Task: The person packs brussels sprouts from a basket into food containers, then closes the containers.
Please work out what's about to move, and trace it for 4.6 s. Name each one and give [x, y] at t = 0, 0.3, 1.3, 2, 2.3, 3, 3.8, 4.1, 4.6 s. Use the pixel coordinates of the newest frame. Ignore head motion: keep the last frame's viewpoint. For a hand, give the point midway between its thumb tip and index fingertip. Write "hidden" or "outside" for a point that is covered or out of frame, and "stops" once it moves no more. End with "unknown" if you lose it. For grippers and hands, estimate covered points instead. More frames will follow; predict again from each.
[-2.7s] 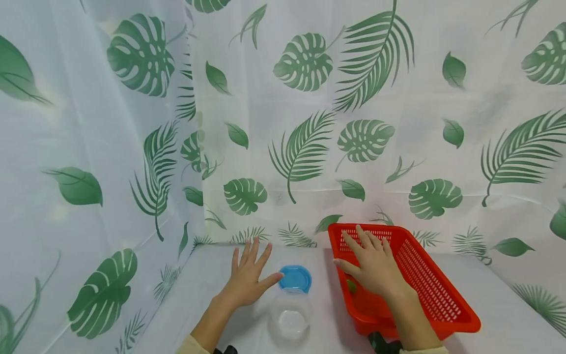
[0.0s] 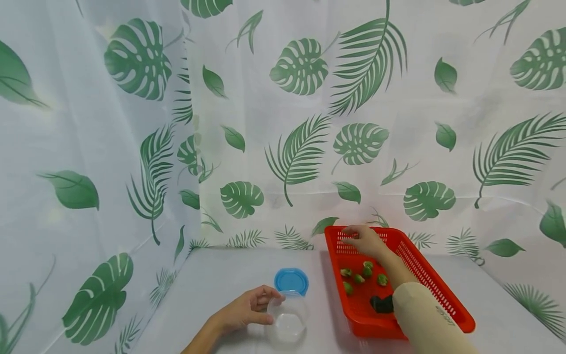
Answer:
green brussels sprout: [346, 272] [346, 272] [346, 272] [346, 272] [345, 272] [347, 277] [346, 271] [346, 259] [340, 241]
right hand: [350, 236] [351, 243] [355, 263] [355, 272] [355, 269] [356, 273] [355, 266] [353, 256] [351, 237]

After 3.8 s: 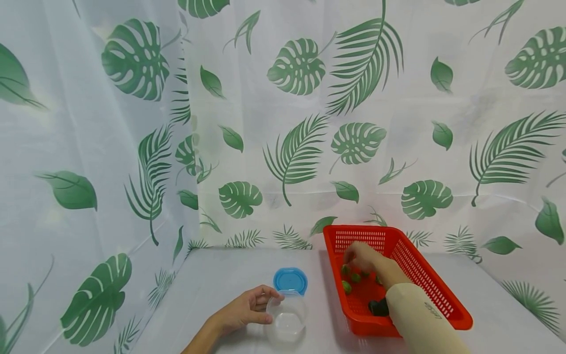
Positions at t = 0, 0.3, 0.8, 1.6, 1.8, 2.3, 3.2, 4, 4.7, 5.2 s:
green brussels sprout: [345, 269] [344, 258] [338, 240] [323, 222] [319, 221] [306, 221] [296, 231] [291, 248] [293, 261] [292, 266]
right hand: [353, 264] [352, 255] [349, 236] [337, 219] [334, 218] [320, 219] [310, 227] [306, 245] [307, 257] [305, 263]

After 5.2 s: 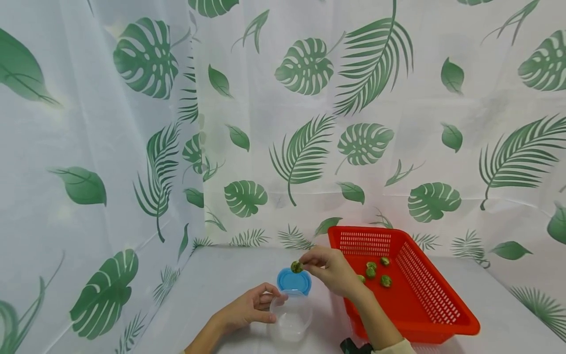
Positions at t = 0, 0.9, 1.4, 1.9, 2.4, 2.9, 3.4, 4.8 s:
green brussels sprout: [296, 266] [288, 280] [290, 287] [287, 296] [288, 303] [285, 309] stops
right hand: [310, 264] [301, 277] [301, 282] [299, 291] [299, 298] [297, 305] stops

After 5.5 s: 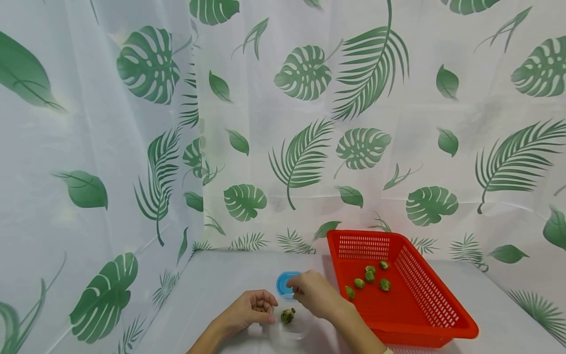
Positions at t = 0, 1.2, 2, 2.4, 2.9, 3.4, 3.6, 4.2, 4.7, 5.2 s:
right hand: [298, 294] [308, 252] [329, 229] [337, 227] [345, 232] [349, 241] [351, 245] [352, 252] [352, 260] [353, 267]

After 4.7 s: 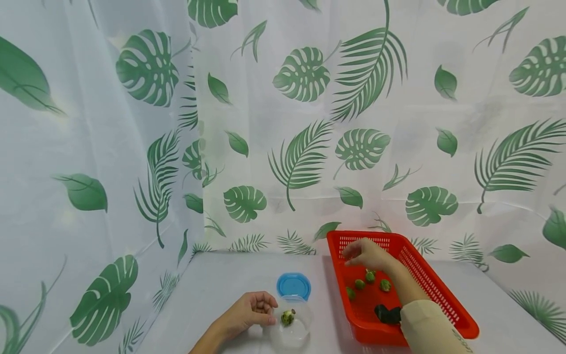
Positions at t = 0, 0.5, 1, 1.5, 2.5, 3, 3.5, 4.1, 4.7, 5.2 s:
right hand: [352, 260] [353, 268] [357, 276] [359, 284] [360, 289] [361, 289] [360, 289] [360, 291] [360, 291] [360, 280]

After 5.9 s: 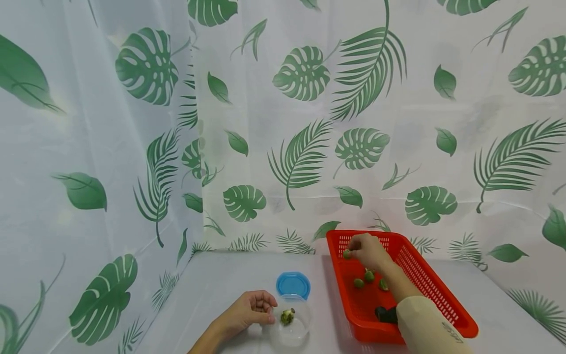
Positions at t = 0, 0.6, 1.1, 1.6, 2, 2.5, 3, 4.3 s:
green brussels sprout: [347, 254] [341, 238] [330, 232] [322, 230] [313, 231] [304, 237] [297, 244] [292, 267]
right hand: [355, 252] [350, 237] [341, 232] [333, 228] [325, 230] [316, 237] [310, 243] [303, 264]

